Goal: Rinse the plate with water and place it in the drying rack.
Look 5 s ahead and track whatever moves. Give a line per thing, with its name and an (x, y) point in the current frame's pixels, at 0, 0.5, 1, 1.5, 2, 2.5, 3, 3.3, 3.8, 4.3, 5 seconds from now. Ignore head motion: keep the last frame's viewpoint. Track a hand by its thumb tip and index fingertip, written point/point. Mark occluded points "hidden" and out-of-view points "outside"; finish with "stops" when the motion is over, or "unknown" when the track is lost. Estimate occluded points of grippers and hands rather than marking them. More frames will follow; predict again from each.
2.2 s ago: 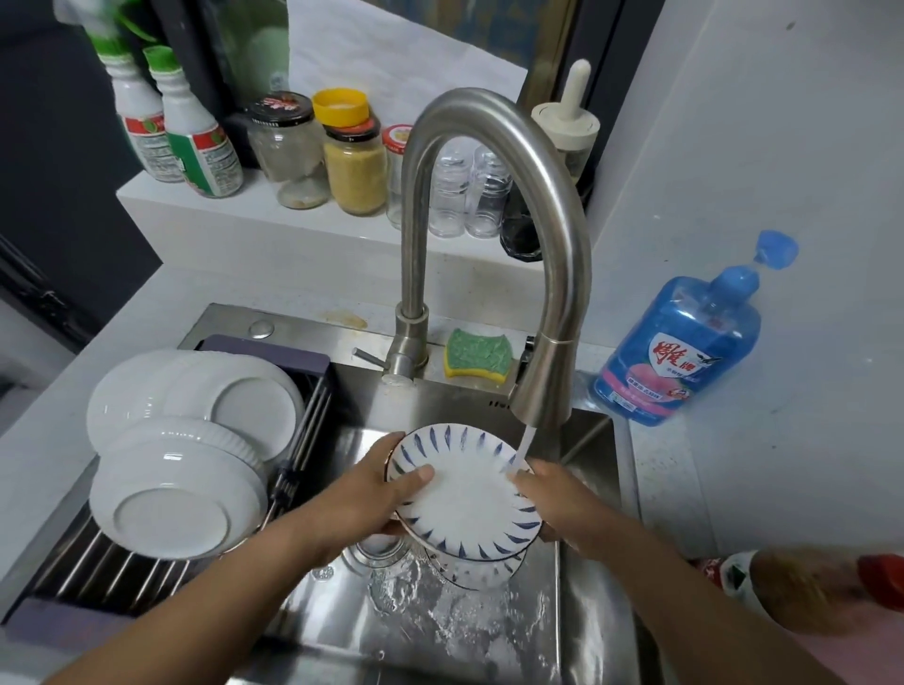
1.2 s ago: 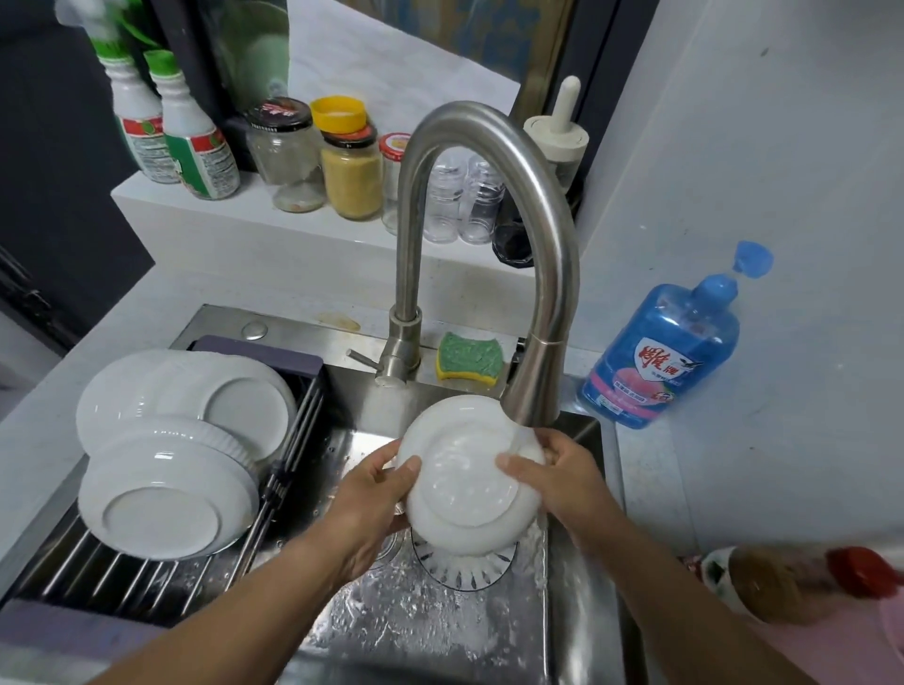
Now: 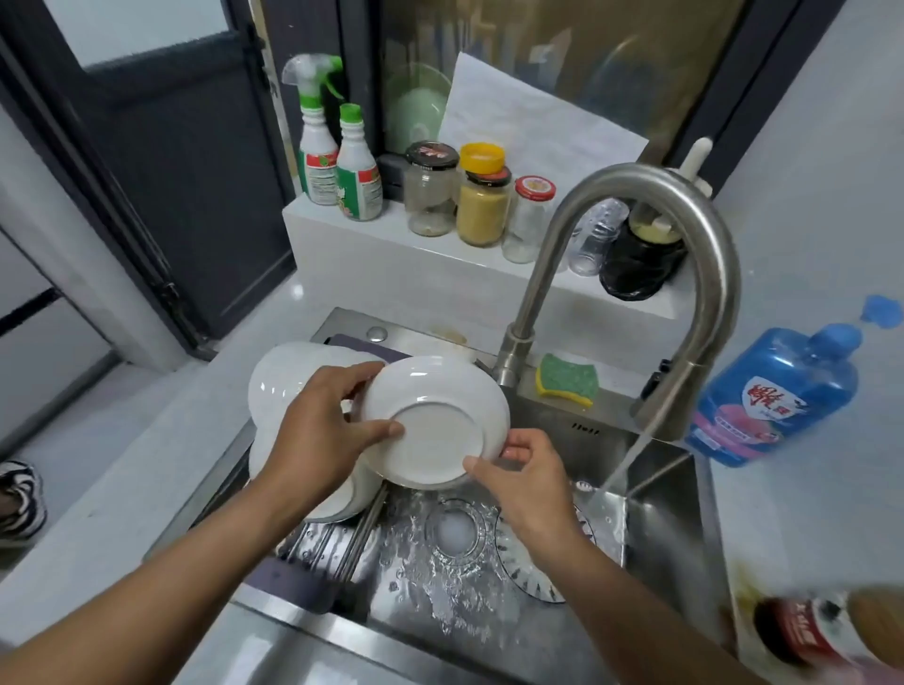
white plate with blue-patterned rim: (432, 422) (323, 455) (311, 476) (317, 472) (304, 477) stops
white plate with blue-patterned rim: (534, 562) (534, 562) (534, 562) (534, 562) (534, 562) (542, 540) (543, 545) (542, 544) (560, 490) (587, 502) (573, 521)
left hand: (400, 429)/(386, 364) (285, 459)/(266, 400) (269, 486)/(253, 436) (274, 482)/(262, 425) (452, 485)/(460, 461) (504, 523)/(508, 514) (497, 540)/(502, 535) (486, 533)/(502, 519) (500, 495)/(515, 478) (559, 501)/(557, 487) (582, 499)/(579, 501)
right hand: (464, 462)/(498, 439) (360, 488)/(391, 471) (326, 500)/(363, 492) (335, 497)/(374, 483) (498, 512)/(502, 510) (569, 521)/(564, 529) (585, 564)/(586, 564) (587, 582)/(578, 572) (622, 510)/(612, 508) (643, 497)/(629, 516) (583, 424)/(569, 443)

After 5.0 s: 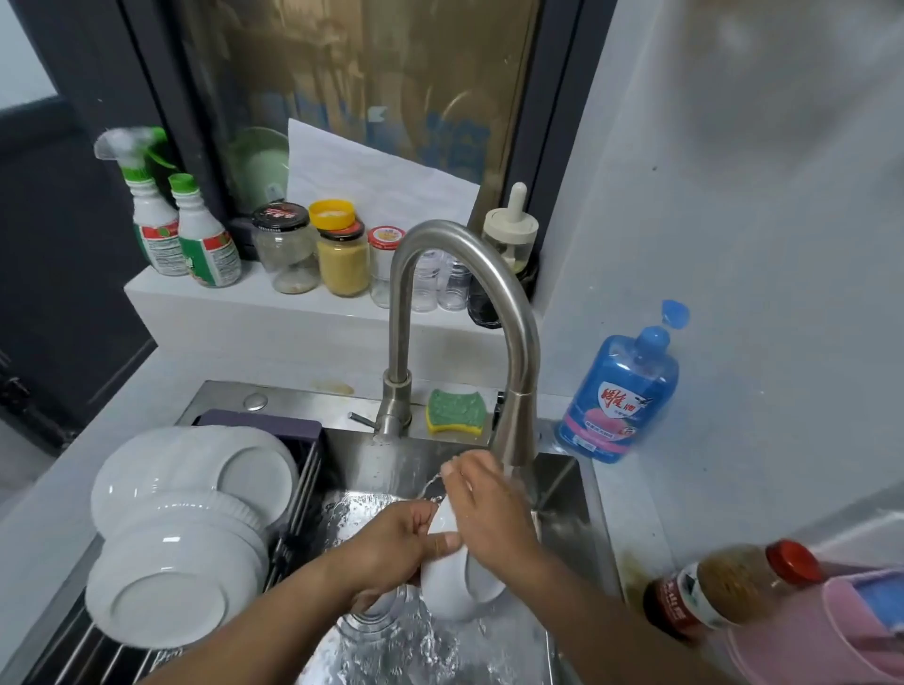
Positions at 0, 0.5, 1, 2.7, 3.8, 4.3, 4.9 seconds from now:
white plate with blue-patterned rim: (459, 562) (470, 524) (467, 511) (457, 516) (451, 533) (459, 508) (454, 530)
left hand: (463, 538)/(462, 540) (437, 540)/(441, 512) (456, 479)/(455, 476) (461, 502)/(450, 481) (415, 562)/(428, 532) (459, 528)/(448, 520) (412, 460)/(427, 489)
right hand: (456, 461)/(450, 481) (512, 470)/(509, 478) (470, 443)/(478, 436) (496, 454)/(503, 446) (499, 494)/(488, 495) (514, 492)/(500, 507) (502, 508)/(490, 523)

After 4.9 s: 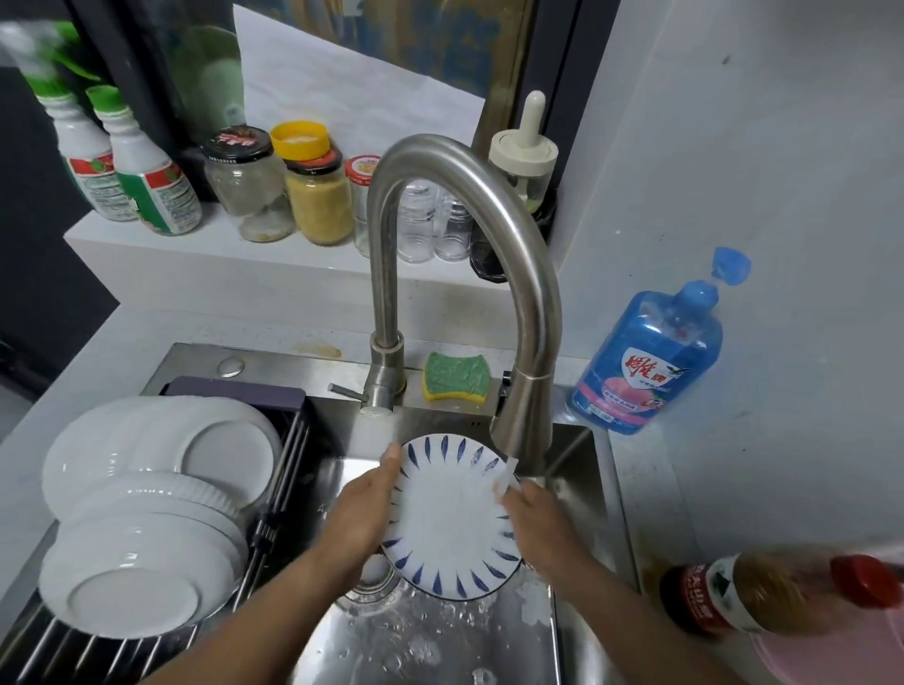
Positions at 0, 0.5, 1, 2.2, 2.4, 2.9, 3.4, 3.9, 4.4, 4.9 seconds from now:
white plate with blue-patterned rim: (451, 516) (451, 502) (445, 510) (466, 512) (465, 499) (462, 496) (461, 515) (452, 489) (464, 507) (309, 503)
left hand: (401, 441)/(420, 470) (423, 500)/(427, 499) (403, 493)/(406, 459) (400, 472)/(418, 486) (396, 480)/(410, 494) (410, 489)/(429, 531) (424, 508)/(431, 500) (396, 474)/(398, 445) (417, 501)/(414, 462) (267, 516)/(241, 454)
right hand: (505, 489)/(492, 504) (480, 471)/(489, 481) (483, 505)/(480, 498) (519, 477)/(500, 489) (519, 472)/(499, 489) (532, 436)/(502, 457) (518, 457)/(507, 465) (491, 508)/(504, 463) (502, 543)/(526, 511) (353, 534)/(400, 478)

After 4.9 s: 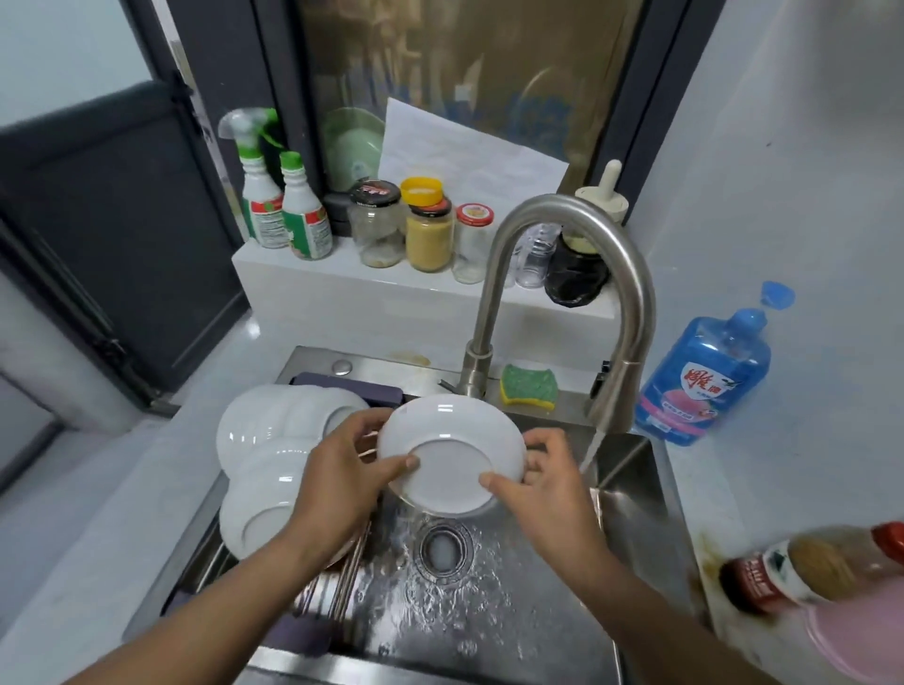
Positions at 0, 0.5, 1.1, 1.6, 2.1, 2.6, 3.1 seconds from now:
white plate with blue-patterned rim: (451, 453) (319, 480) (280, 518) (290, 524) (311, 528) stops
left hand: (416, 462)/(397, 415) (286, 491)/(259, 443) (247, 538)/(226, 498) (253, 539)/(231, 494) (448, 425)/(441, 428) (452, 382)/(444, 387) (442, 390)/(439, 382)
right hand: (478, 483)/(515, 442) (356, 497)/(394, 461) (312, 535)/(350, 505) (317, 537)/(349, 506) (472, 474)/(469, 490) (594, 478)/(578, 487) (595, 471)/(584, 486)

